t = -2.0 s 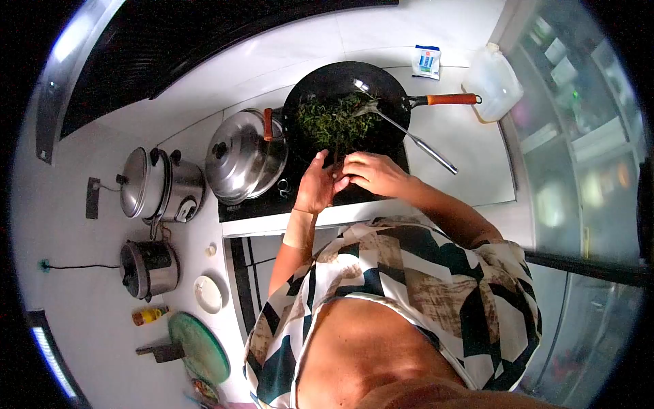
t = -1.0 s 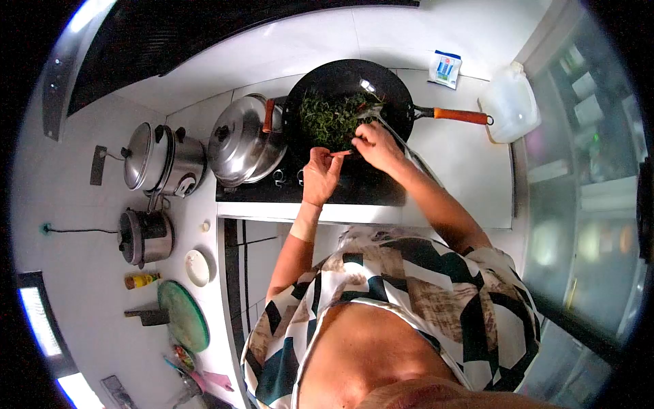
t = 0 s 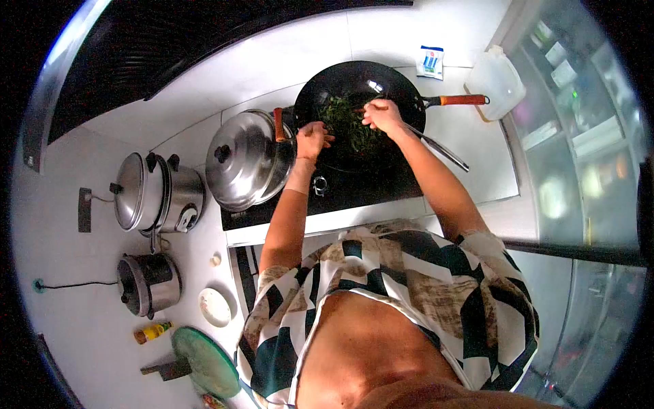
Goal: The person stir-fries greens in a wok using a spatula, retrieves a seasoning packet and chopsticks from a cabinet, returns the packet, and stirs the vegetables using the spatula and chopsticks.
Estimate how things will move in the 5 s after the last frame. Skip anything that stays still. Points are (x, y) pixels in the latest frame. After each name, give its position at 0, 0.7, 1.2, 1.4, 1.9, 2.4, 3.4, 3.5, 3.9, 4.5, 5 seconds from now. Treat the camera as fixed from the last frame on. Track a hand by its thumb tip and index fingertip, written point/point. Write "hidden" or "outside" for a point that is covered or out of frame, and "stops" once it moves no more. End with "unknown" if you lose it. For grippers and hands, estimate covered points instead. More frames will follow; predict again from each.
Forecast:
reddish-brown wooden chopstick: (362, 110) (406, 141) (424, 136) (402, 142) (413, 141) (410, 136) (428, 134) (427, 133) (424, 133) (423, 129) (412, 138)
dark brown wooden chopstick: (323, 132) (331, 156) (352, 167) (352, 155) (346, 156) (363, 158) (369, 131) (386, 133) (390, 158) (394, 160) (358, 157)
leafy greens: (345, 123) (358, 126) (359, 126) (359, 126) (357, 124) (361, 125) (365, 120) (362, 121) (360, 125) stops
left hand: (318, 124)/(323, 123) (337, 152)/(338, 150) (360, 161)/(359, 159) (358, 154)/(357, 154) (358, 152)/(359, 149) (368, 154)/(367, 153) (373, 130)/(371, 124) (386, 138)/(385, 127) (387, 155)/(388, 142) (395, 161)/(392, 156) (363, 154)/(362, 152)
right hand: (367, 106)/(366, 110) (409, 136)/(405, 138) (422, 134)/(419, 136) (404, 137)/(402, 140) (413, 136)/(411, 139) (412, 130)/(411, 137) (428, 133)/(427, 134) (427, 132)/(426, 134) (423, 129)/(422, 132) (419, 127)/(417, 129) (414, 134)/(414, 139)

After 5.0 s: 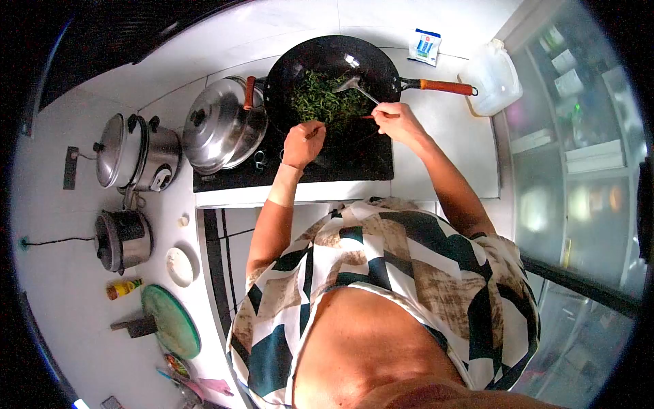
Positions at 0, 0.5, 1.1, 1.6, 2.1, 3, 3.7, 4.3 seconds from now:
reddish-brown wooden chopstick: (375, 117) (397, 114) (387, 110) (381, 108) (377, 111) (385, 114) (386, 109) (394, 108)
dark brown wooden chopstick: (316, 131) (337, 124) (328, 123) (328, 124) (325, 129) (332, 123) (319, 134) (334, 132)
left hand: (322, 128)/(322, 126) (346, 120)/(345, 115) (337, 122)/(337, 117) (335, 125)/(334, 119) (333, 130)/(332, 124) (338, 121)/(339, 116) (330, 131)/(329, 127) (342, 130)/(341, 125)
right hand: (378, 113)/(377, 118) (392, 111)/(392, 113) (382, 108)/(385, 111) (375, 108)/(377, 111) (378, 111)/(378, 113) (384, 111)/(383, 115) (385, 108)/(383, 109) (392, 107)/(391, 109)

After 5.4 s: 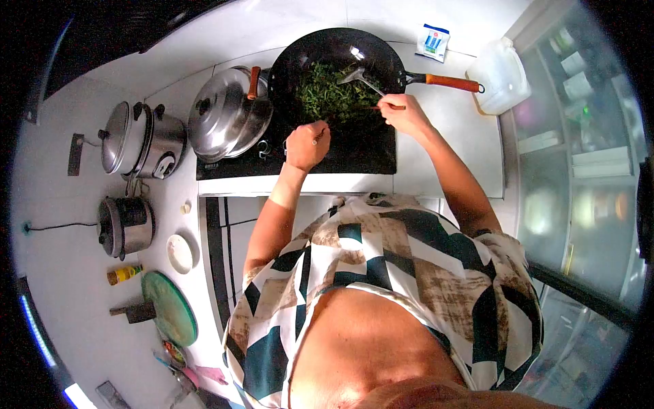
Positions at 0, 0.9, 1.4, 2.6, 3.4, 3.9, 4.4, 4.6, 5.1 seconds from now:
reddish-brown wooden chopstick: (379, 107) (379, 105) (395, 90) (390, 99) (375, 112) (371, 111) (376, 106) (380, 105) (370, 108)
dark brown wooden chopstick: (321, 133) (316, 137) (299, 124) (293, 132) (321, 129) (307, 126) stops
left hand: (329, 128)/(328, 129) (320, 130)/(321, 132) (314, 114)/(320, 111) (308, 123)/(313, 119) (329, 128)/(330, 127) (318, 121)/(319, 122) (317, 120)/(321, 123) stops
right hand: (381, 105)/(381, 109) (377, 102)/(379, 104) (394, 87)/(390, 92) (391, 94)/(387, 99) (375, 105)/(377, 112) (371, 109)/(371, 112) (375, 102)/(375, 107) (374, 103)/(374, 108) (368, 107)/(370, 110)

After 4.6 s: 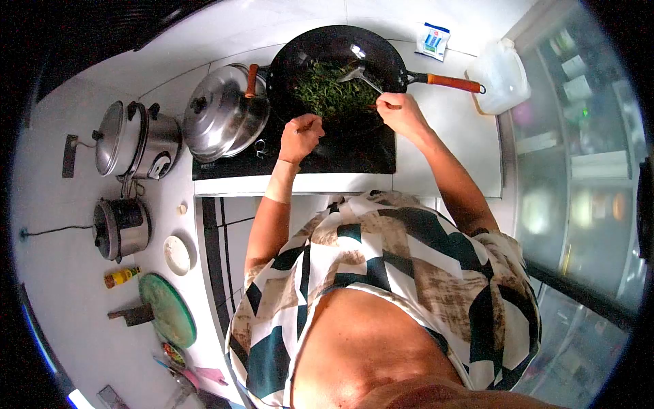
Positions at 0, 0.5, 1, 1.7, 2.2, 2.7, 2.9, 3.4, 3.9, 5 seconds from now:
reddish-brown wooden chopstick: (382, 106) (372, 109) (378, 104) (388, 101) (374, 97) (364, 104) (391, 99) (388, 108) (390, 110) (380, 100)
dark brown wooden chopstick: (309, 126) (308, 131) (296, 140) (315, 131) (302, 127) (313, 123) (301, 127) (333, 122) (318, 120) (320, 127)
left hand: (318, 121)/(322, 123) (320, 126)/(325, 127) (309, 130)/(310, 129) (327, 125)/(326, 122) (311, 123)/(312, 121) (318, 120)/(320, 119) (313, 122)/(315, 120) (340, 119)/(342, 119) (332, 114)/(334, 114) (330, 122)/(331, 120)
right hand: (376, 104)/(376, 109) (370, 108)/(372, 111) (374, 103)/(375, 107) (383, 99)/(384, 107) (370, 97)/(371, 99) (364, 100)/(367, 108) (390, 97)/(386, 102) (387, 103)/(386, 110) (390, 106)/(391, 111) (376, 97)/(379, 100)

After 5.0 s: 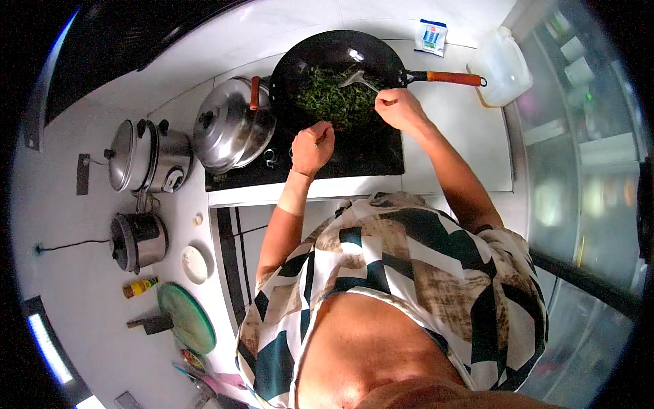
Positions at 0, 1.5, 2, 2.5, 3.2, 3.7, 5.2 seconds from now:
reddish-brown wooden chopstick: (380, 102) (381, 106) (382, 105) (391, 102) (372, 113) (391, 106) (382, 105)
dark brown wooden chopstick: (323, 134) (329, 131) (327, 134) (309, 135) (319, 133) (326, 128) (299, 135)
left hand: (332, 129)/(333, 127) (334, 128)/(334, 125) (333, 130)/(334, 127) (319, 128)/(321, 123) (326, 131)/(326, 127) (333, 128)/(333, 125) (313, 130)/(315, 126)
right hand: (375, 100)/(379, 103) (382, 102)/(381, 105) (378, 102)/(380, 105) (387, 100)/(389, 102) (370, 109)/(372, 116) (385, 105)/(388, 108) (375, 100)/(378, 105)

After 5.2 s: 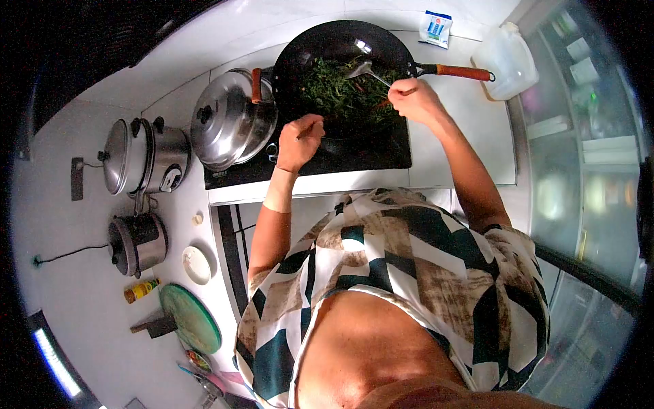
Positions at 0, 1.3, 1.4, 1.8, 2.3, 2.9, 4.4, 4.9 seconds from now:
reddish-brown wooden chopstick: (393, 98) (392, 99) (390, 95) (395, 104) (407, 102) (376, 92) (389, 101) (412, 93)
dark brown wooden chopstick: (308, 129) (310, 121) (315, 117) (344, 123) (326, 121) (299, 124) (335, 142) (329, 151)
leafy greens: (343, 92) (340, 93) (341, 91) (354, 88) (357, 91) (335, 96) (345, 92) (354, 92)
left hand: (323, 124)/(324, 120) (320, 117)/(319, 117) (329, 117)/(329, 114) (350, 118)/(350, 117) (338, 114)/(335, 110) (310, 123)/(313, 116) (343, 136)/(346, 132) (337, 140)/(337, 136)
right hand: (387, 93)/(390, 98) (387, 95)/(389, 99) (386, 96)/(388, 99) (395, 101)/(397, 104) (403, 98)/(405, 101) (376, 91)/(373, 93) (390, 99)/(391, 101) (405, 90)/(408, 95)

